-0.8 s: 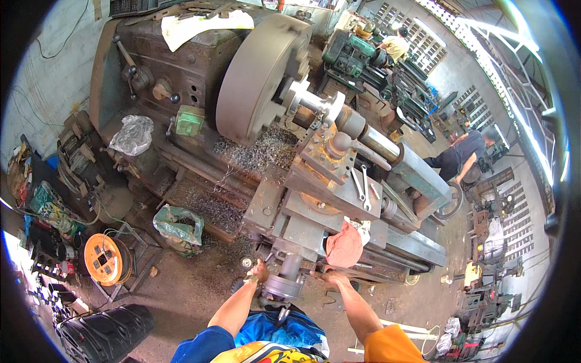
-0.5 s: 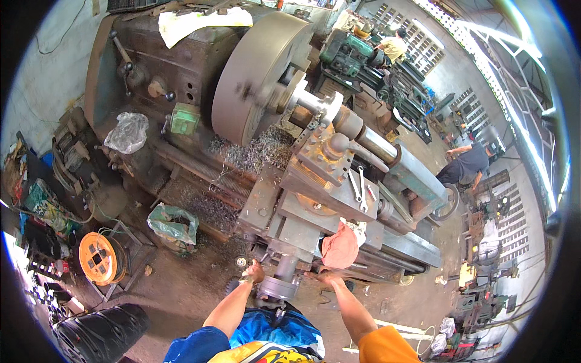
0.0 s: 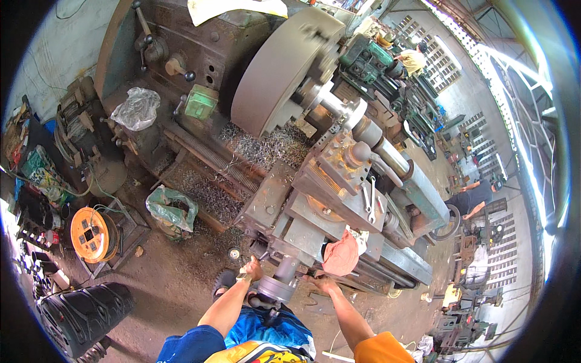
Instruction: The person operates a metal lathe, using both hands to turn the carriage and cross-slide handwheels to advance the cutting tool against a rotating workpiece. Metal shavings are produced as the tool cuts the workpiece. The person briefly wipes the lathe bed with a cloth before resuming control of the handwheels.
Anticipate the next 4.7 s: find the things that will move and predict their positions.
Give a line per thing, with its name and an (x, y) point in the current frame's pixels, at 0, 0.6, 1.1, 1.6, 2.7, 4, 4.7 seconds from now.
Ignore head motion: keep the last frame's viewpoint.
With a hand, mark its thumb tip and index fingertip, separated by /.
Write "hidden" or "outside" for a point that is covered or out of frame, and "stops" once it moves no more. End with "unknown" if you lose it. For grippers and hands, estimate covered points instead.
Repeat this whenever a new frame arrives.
right hand: (304, 279)/(316, 280) (304, 279)/(313, 276) (305, 279)/(315, 275) (305, 282)/(315, 273) (308, 282)/(314, 273) (308, 312)/(311, 308) (292, 338)/(289, 334)

